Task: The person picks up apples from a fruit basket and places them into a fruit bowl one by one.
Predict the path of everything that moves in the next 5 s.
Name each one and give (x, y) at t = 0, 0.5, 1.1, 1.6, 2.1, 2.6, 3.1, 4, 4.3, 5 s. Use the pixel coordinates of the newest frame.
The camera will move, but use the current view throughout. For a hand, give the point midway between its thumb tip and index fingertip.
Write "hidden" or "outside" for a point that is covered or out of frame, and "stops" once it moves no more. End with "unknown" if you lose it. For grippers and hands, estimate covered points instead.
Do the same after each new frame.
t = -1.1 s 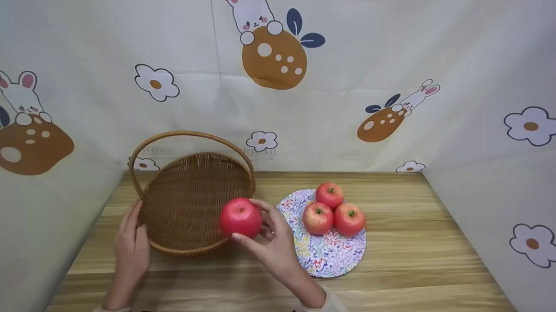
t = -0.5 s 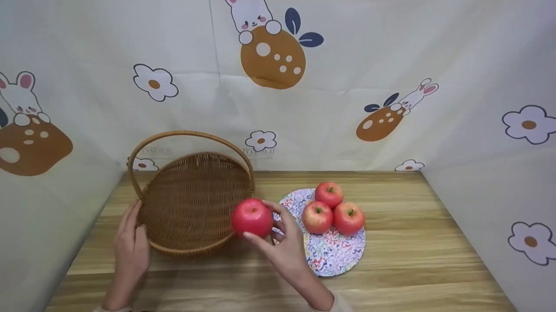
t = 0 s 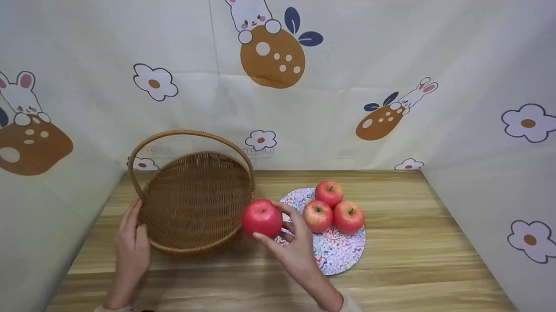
deep red apple: (262, 220) (275, 224) (294, 228) (308, 232) (316, 237) (325, 239) (331, 240) (335, 242) stops
right hand: (260, 220) (274, 224) (293, 227) (308, 232) (315, 236) (323, 238) (329, 239) (333, 240) stops

